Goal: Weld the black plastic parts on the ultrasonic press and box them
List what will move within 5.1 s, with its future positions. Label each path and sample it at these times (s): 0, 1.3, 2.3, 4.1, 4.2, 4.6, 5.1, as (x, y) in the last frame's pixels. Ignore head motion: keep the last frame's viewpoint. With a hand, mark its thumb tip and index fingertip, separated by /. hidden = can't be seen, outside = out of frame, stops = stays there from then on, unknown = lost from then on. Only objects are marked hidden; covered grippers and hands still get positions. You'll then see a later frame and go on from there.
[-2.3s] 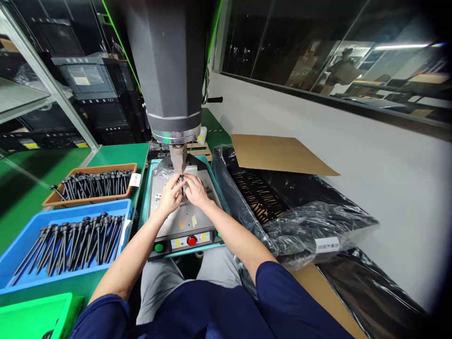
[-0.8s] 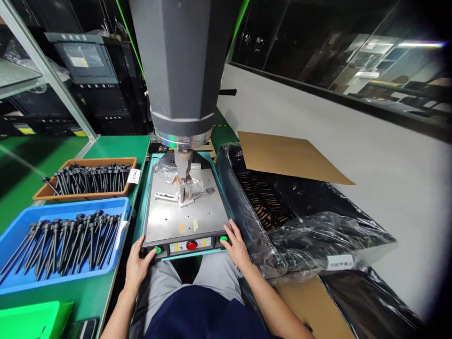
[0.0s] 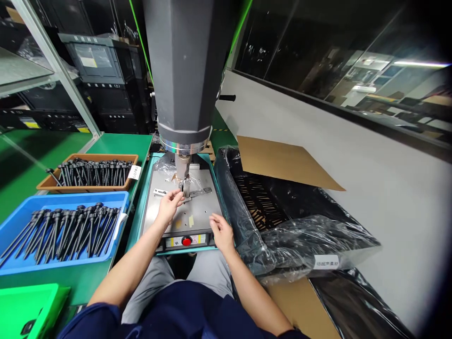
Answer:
black plastic stem with knob head: (182, 186) (183, 181) (171, 215) hidden hidden hidden hidden
small black plastic cap: hidden hidden hidden outside outside (113, 261) (180, 248)
clear plastic film: (169, 170) (170, 172) (177, 180) stops
left hand: (183, 192)/(181, 191) (178, 178)/(176, 181) (169, 229)/(169, 230) (14, 330)/(11, 333) (10, 325)/(7, 327) (118, 263)/(119, 255) (185, 254)/(183, 246)
right hand: (213, 222)/(211, 215) (183, 177)/(183, 172) (170, 216)/(174, 204) unknown

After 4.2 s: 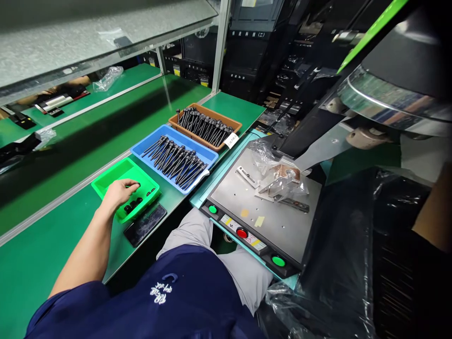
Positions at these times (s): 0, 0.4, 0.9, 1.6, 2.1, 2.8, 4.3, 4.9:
black plastic stem with knob head: hidden hidden outside (255, 242) (252, 248) (248, 247) (291, 173) (282, 178)
small black plastic cap: (134, 186) (193, 197) (245, 233) (252, 237) (256, 245) (252, 244) (296, 168) hidden
clear plastic film: (277, 171) (277, 171) (277, 171) (277, 171) (277, 171) (277, 171) (282, 152) (278, 152)
left hand: (141, 186)/(139, 186) (197, 202)/(196, 195) (249, 244)/(248, 233) (249, 240)/(257, 236) (252, 246)/(263, 246) (257, 252)/(258, 251) (298, 160)/(293, 149) (294, 166)/(288, 154)

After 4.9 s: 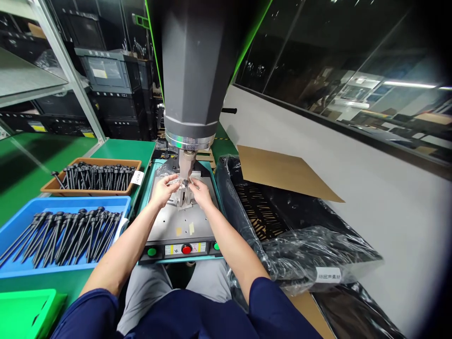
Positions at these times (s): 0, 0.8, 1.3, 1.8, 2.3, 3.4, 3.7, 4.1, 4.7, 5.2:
clear plastic film: (173, 177) (173, 176) (173, 176) (173, 177) (173, 179) (186, 182) (186, 186) (185, 186) (174, 177) (174, 177)
left hand: (182, 183)/(178, 176) (184, 185)/(179, 178) (184, 185)/(178, 176) (179, 183)/(174, 175) (169, 180)/(165, 174) (188, 198)/(193, 184) (188, 199)/(194, 183) (188, 200)/(193, 184) (152, 240)/(144, 223) (150, 250)/(144, 231)
right hand: (189, 184)/(189, 178) (203, 181)/(196, 184) (200, 182)/(194, 184) (199, 182)/(191, 185) (198, 182)/(193, 184) (209, 186)/(206, 184) (215, 194)/(215, 193) (212, 198)/(214, 197) (220, 238)/(225, 226) (219, 245)/(226, 230)

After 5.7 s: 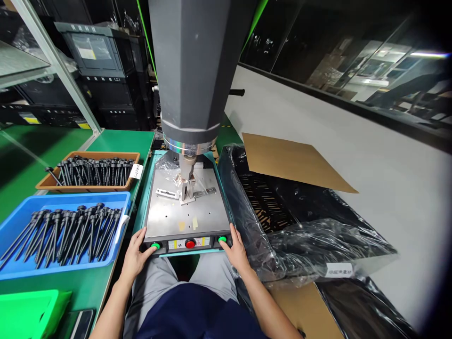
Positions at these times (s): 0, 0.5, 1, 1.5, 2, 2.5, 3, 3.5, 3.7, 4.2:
black plastic stem with knob head: (184, 189) (184, 189) (184, 189) (184, 189) (185, 185) (190, 188) (193, 206) (176, 217) (174, 218) (101, 246)
clear plastic film: (174, 171) (174, 171) (173, 171) (173, 169) (172, 175) (170, 179) (177, 187) stops
left hand: (154, 245)/(146, 227) (154, 229)/(152, 220) (178, 179)/(177, 181) (181, 180)/(177, 174) (178, 181)/(172, 170) (178, 188)/(173, 176) (177, 209)/(172, 203) (179, 234)/(179, 230) (178, 235)/(178, 230) (104, 243)/(104, 238)
right hand: (223, 240)/(231, 223) (225, 237)/(230, 223) (212, 223)/(213, 214) (192, 192)/(189, 184) (185, 178)/(186, 172) (191, 187)/(189, 181) (192, 210)/(192, 200) (177, 218)/(176, 206) (173, 221)/(173, 210) (167, 228)/(169, 218)

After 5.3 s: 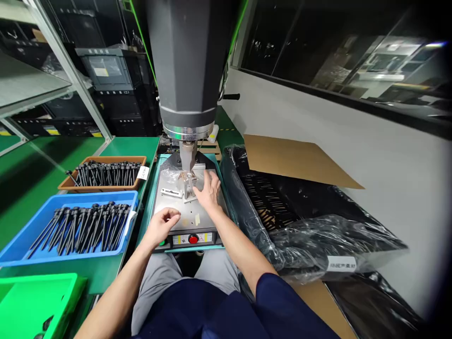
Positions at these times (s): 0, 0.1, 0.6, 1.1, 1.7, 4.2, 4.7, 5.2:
small black plastic cap: hidden hidden hidden hidden hidden (40, 328) (2, 316) (148, 256)
left hand: (180, 215)/(179, 214) (190, 211)/(189, 205) (173, 189)/(169, 178) (173, 197)/(172, 190) (166, 211)/(167, 208) (56, 325)/(50, 323) (10, 316)/(16, 304) (147, 258)/(154, 249)
right hand: (197, 186)/(203, 171) (197, 181)/(197, 173) (187, 191)/(185, 184) (207, 172)/(207, 174) (205, 180)/(210, 176) unknown

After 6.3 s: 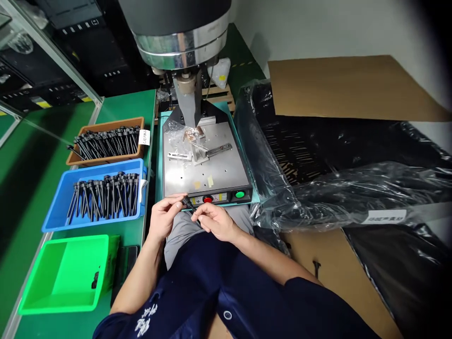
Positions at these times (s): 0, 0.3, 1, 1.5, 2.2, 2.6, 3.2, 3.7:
black plastic stem with knob head: (192, 209) (200, 201) (212, 168) (206, 168) (197, 145) stops
small black plastic cap: (186, 201) (197, 195) (210, 153) (204, 149) (195, 134) (193, 132) (195, 133) hidden
left hand: (182, 204)/(182, 200) (196, 201)/(196, 194) (188, 167)/(187, 161) (174, 165)/(174, 163) (171, 149)/(169, 140) (171, 150)/(169, 141) (174, 154)/(172, 146) (182, 158)/(180, 149)
right hand: (198, 217)/(197, 216) (201, 205)/(197, 194) (208, 156)/(208, 152) (206, 152)/(203, 144) (196, 139)/(193, 129) (194, 131)/(188, 127) (192, 133)/(192, 132) (220, 124)/(216, 128)

